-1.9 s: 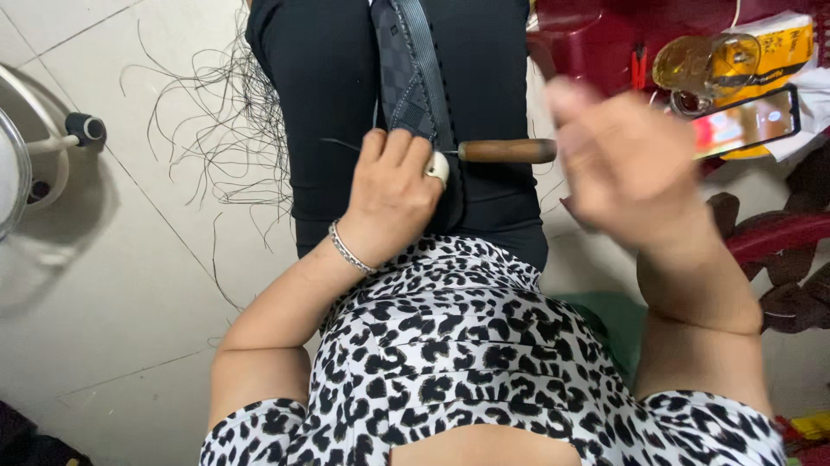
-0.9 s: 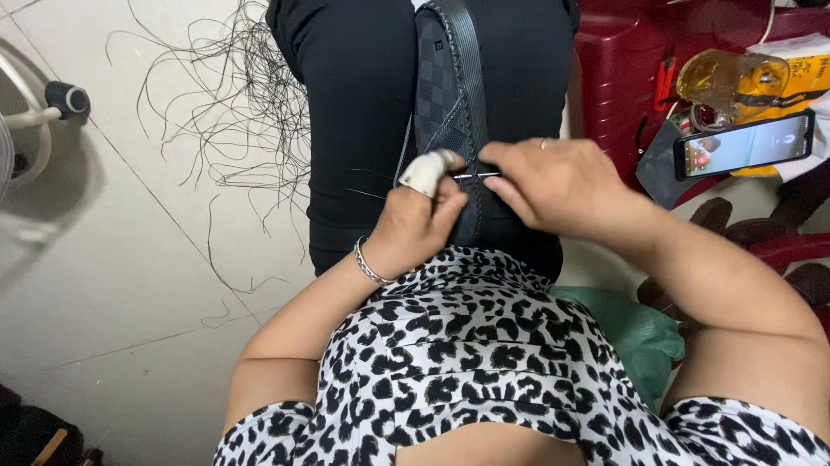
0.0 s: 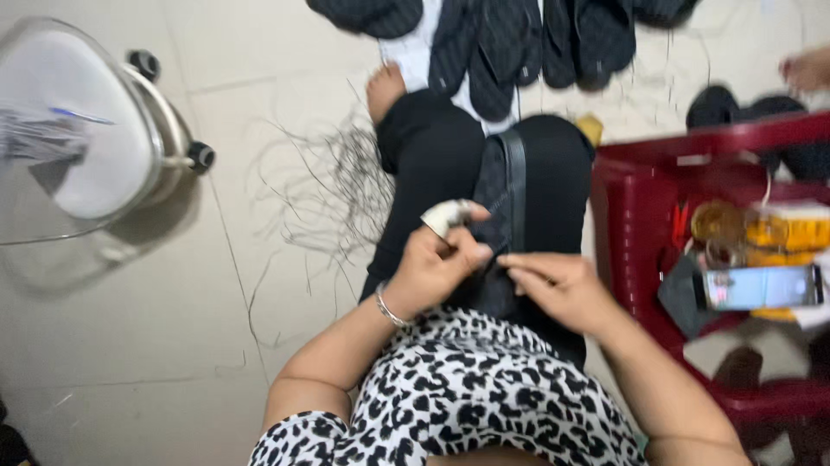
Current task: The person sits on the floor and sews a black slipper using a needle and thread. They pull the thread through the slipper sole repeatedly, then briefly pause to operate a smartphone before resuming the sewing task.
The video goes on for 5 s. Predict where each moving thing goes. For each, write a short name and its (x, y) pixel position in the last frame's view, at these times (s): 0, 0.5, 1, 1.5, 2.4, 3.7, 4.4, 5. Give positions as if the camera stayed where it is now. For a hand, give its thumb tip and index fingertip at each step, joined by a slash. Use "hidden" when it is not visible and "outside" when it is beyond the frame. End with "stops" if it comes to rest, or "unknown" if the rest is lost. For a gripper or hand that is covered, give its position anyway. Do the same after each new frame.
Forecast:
black checkered slipper: (499, 214) (491, 220) (491, 220) (491, 220) (491, 220) (496, 226) (498, 231) (497, 237)
wooden-handled sewing awl: (525, 274) (564, 241) hidden hidden (613, 260) (576, 227) stops
black sewing thread: (493, 239) (491, 207) (463, 252) (439, 177) (421, 199) (502, 212) (490, 243) (490, 254)
left hand: (484, 252)/(480, 242) (463, 236)/(469, 222) (433, 263)/(444, 266) (354, 88)/(384, 98) (241, 205)/(253, 223) (498, 239)/(477, 200) (490, 262)/(448, 258) (472, 254)/(434, 267)
right hand: (516, 273)/(504, 261) (561, 220)/(562, 222) (755, 203)/(766, 190) (553, 253)/(542, 276) (612, 215)/(600, 213) (560, 221)/(563, 197) stops

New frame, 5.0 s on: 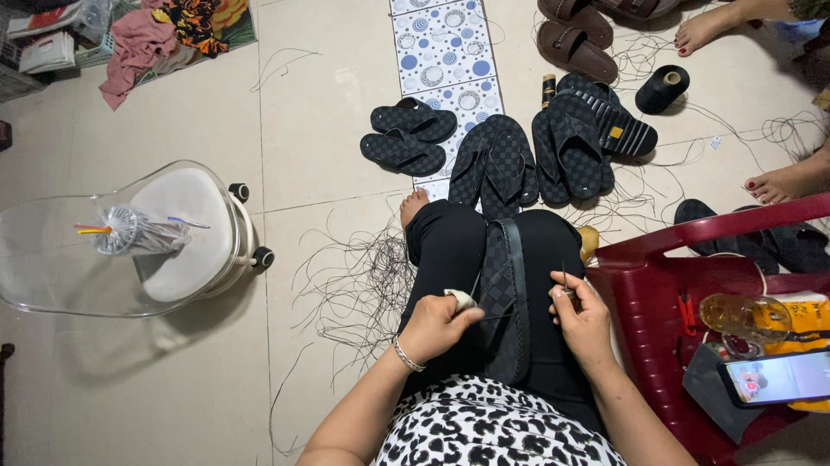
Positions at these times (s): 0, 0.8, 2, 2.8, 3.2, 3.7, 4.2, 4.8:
black sewing thread: (497, 313) (446, 291) (494, 319) (494, 298) (500, 283) stops
left hand: (481, 313)/(451, 326) (416, 294)/(403, 283) (481, 335)/(456, 336) (481, 299)/(473, 272) (505, 303)/(479, 302) (500, 298)/(480, 303) stops

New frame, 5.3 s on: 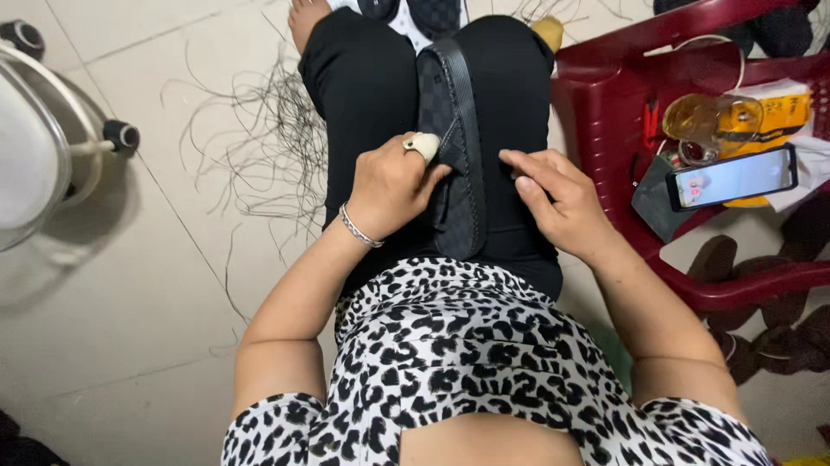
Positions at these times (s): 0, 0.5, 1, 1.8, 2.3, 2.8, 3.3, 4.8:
black checkered slipper: (453, 149) (448, 129) (444, 126) (459, 125) (453, 127) (454, 135) (450, 134) (442, 131)
wooden-handled sewing awl: (532, 185) (498, 172) (490, 170) (491, 173) (486, 172) (509, 179) (548, 189) (520, 192)
black sewing thread: (449, 129) (449, 124) (451, 130) (460, 174) (458, 174) (467, 184) (492, 183) (414, 138)
left hand: (445, 166)/(419, 166) (442, 147)/(417, 164) (442, 139)/(417, 164) (473, 198)/(439, 215) (462, 213)/(467, 205) (456, 189)/(450, 172) (457, 172)/(454, 152) (319, 82)/(384, 76)
right hand: (518, 177)/(505, 152) (505, 181)/(485, 170) (511, 178)/(492, 169) (492, 173)/(490, 179) (477, 176)/(487, 174) (526, 189)/(496, 161) (541, 175)/(548, 211) (503, 193)/(502, 169)

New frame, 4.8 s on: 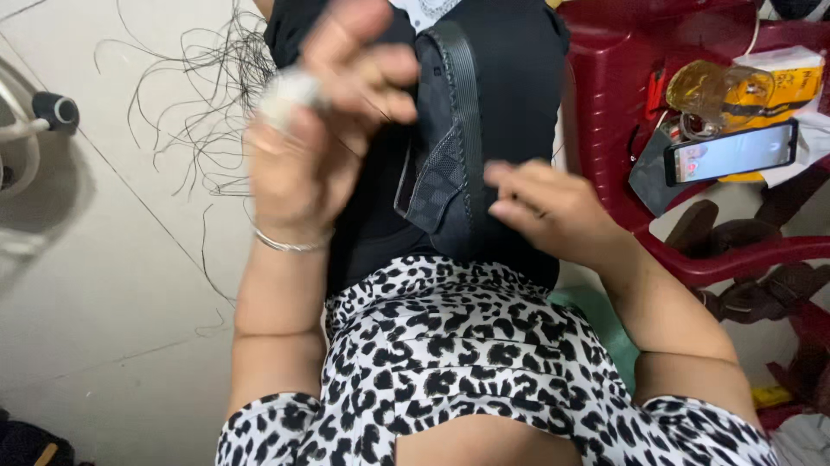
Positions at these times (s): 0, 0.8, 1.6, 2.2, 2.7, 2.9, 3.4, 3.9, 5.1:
black checkered slipper: (445, 142) (445, 142) (447, 137) (443, 144) (443, 144) (443, 144) (452, 143) (451, 138) (456, 166)
wooden-handled sewing awl: (525, 203) (561, 163) (490, 187) (532, 218) (532, 218) (493, 190) (496, 172) (479, 185) (518, 204)
black sewing thread: (409, 149) (499, 170) (451, 133) (473, 244) (311, 151) (425, 176) (472, 207) (448, 173) (477, 197)
left hand: (295, 111)/(376, 93) (234, 153)/(241, 156) (443, 155)/(424, 167) (490, 267)/(499, 228) (187, 116)/(141, 123) (405, 167)/(386, 159) (476, 236)/(457, 230) (450, 187)/(446, 157) (446, 187)/(450, 169)
right hand: (504, 195)/(503, 170) (558, 172)/(541, 129) (492, 187)/(495, 178) (513, 279)/(529, 294) (570, 177)/(564, 141) (475, 189)/(478, 168) (495, 174)/(492, 168) (481, 184)/(481, 166) (496, 208)/(503, 223)

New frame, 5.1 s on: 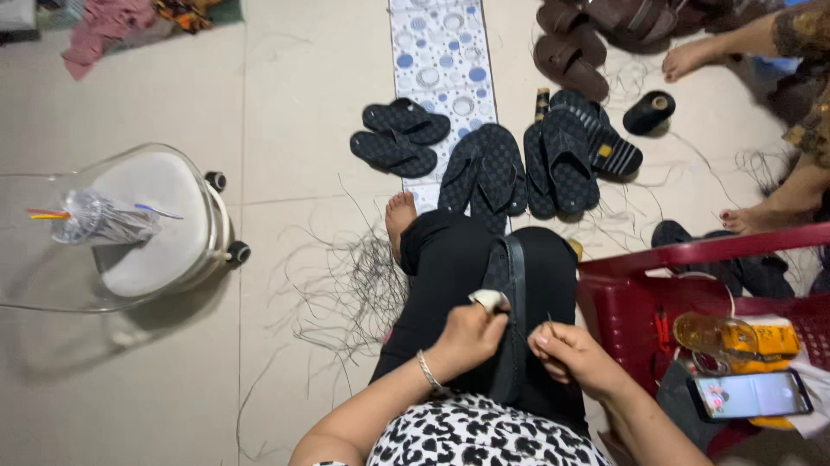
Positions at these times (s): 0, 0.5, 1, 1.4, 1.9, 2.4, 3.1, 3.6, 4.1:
black checkered slipper: (507, 317) (503, 299) (503, 299) (503, 299) (503, 299) (505, 292) (502, 288) (503, 295) (506, 296)
wooden-handled sewing awl: (550, 337) (682, 277) (561, 335) (574, 300) (568, 317) (539, 313) (524, 300) (573, 292) (573, 292)
black sewing thread: (521, 330) (551, 332) (444, 289) (444, 290) (480, 301) (507, 292) (509, 288) (516, 283) (507, 287)
left hand: (501, 317)/(504, 308) (463, 297)/(466, 299) (437, 232)/(464, 243) (387, 195)/(401, 208) (467, 287)/(457, 280) (499, 293)/(479, 310) (490, 279)/(482, 295) (511, 317)/(498, 308) (576, 453)/(581, 425)
right hand: (534, 340)/(540, 356) (742, 301)/(702, 286) (555, 334)/(548, 322) (561, 286)/(561, 316) (562, 318)/(549, 290) (545, 318)/(528, 306) (546, 312)/(537, 304) (619, 402)/(619, 394) outside

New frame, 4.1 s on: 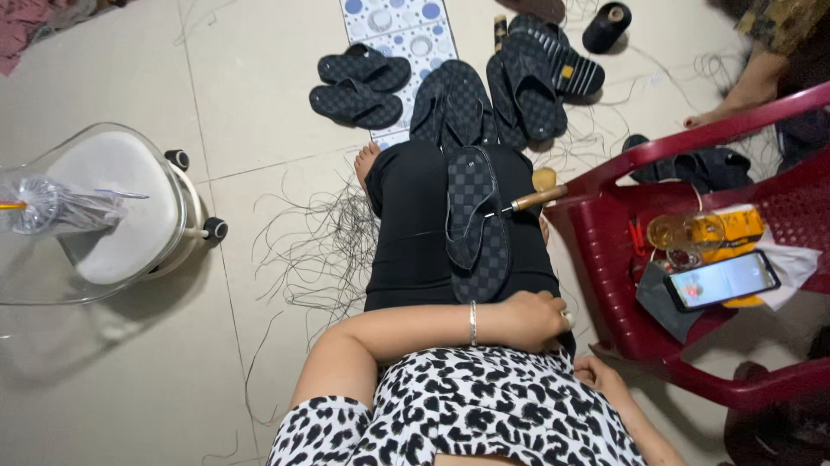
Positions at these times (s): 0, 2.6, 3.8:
left hand: (557, 351)/(561, 328) (574, 353)/(560, 354) (567, 342)/(560, 332)
right hand: (574, 375)/(570, 374) (554, 434)/(557, 430) (599, 398)/(589, 364)

